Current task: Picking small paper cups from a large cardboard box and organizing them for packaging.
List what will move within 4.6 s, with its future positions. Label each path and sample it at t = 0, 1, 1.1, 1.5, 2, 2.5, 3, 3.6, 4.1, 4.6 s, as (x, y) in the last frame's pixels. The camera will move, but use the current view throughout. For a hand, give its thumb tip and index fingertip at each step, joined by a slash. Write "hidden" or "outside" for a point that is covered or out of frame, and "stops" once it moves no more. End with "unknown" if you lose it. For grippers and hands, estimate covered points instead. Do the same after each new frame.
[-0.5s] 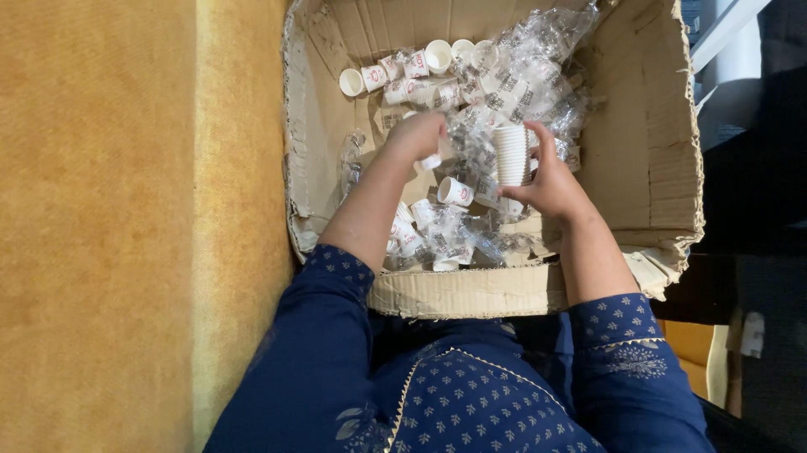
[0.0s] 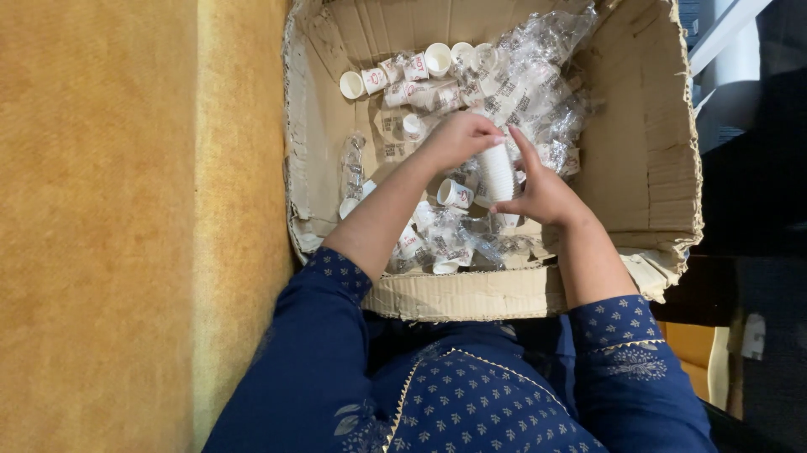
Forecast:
stack of white paper cups: (499, 176) (598, 130) (594, 131) (561, 149) (582, 132) (577, 136) (551, 144) (602, 126) (591, 128) (588, 126)
clear printed plastic sleeve: (480, 151) (493, 151) (493, 141) (477, 124) (493, 151) (516, 148) (512, 148) (528, 158) (526, 164) (532, 160)
left hand: (497, 139)/(496, 137) (485, 168)/(498, 138) (494, 147)/(492, 122) (454, 84)/(475, 91) (477, 98)/(438, 70) (511, 147)/(525, 133) (511, 160)/(528, 114) (517, 160)/(515, 154) (518, 151)/(518, 151) (524, 164)/(520, 153)
right hand: (493, 213)/(511, 128) (565, 140)/(656, 110) (568, 138)/(646, 114) (580, 161)/(574, 102) (595, 143)/(606, 97) (590, 144)/(605, 100) (549, 157)/(590, 104) (579, 133)/(667, 120) (573, 134)/(650, 115) (563, 136)/(640, 120)

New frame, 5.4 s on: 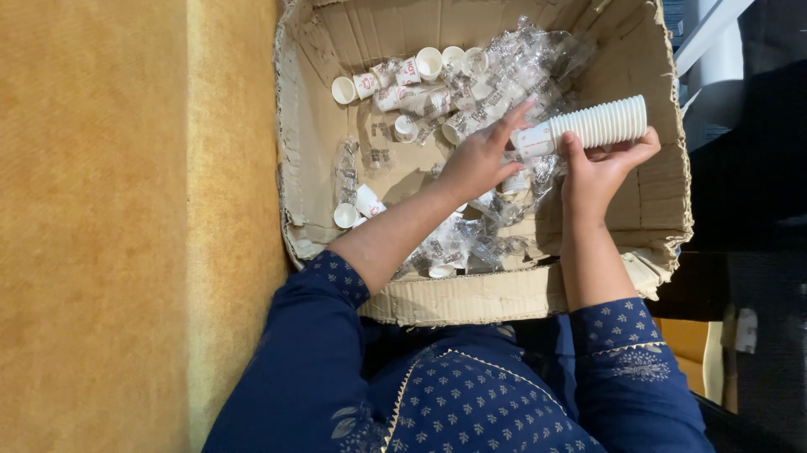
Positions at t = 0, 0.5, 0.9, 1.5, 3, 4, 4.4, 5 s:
stack of white paper cups: (583, 127) (588, 125) (567, 128) (530, 137) (507, 176) (500, 182) (500, 190) (497, 201)
clear printed plastic sleeve: (520, 156) (521, 157) (514, 156) (506, 161) (517, 183) (512, 176) (513, 183) (498, 199)
left hand: (525, 170)/(530, 102) (529, 170)/(521, 96) (524, 165)/(516, 96) (526, 166)/(520, 98) (529, 201)/(540, 161) (525, 148)/(522, 126) (529, 177)/(535, 149) (516, 141)/(509, 139)
right hand: (569, 133)/(637, 121) (568, 130)/(642, 127) (549, 140)/(615, 124) (572, 141)/(571, 127) (521, 168)/(546, 119) (548, 146)/(551, 147) (566, 142)/(558, 147) (521, 166)/(521, 153)

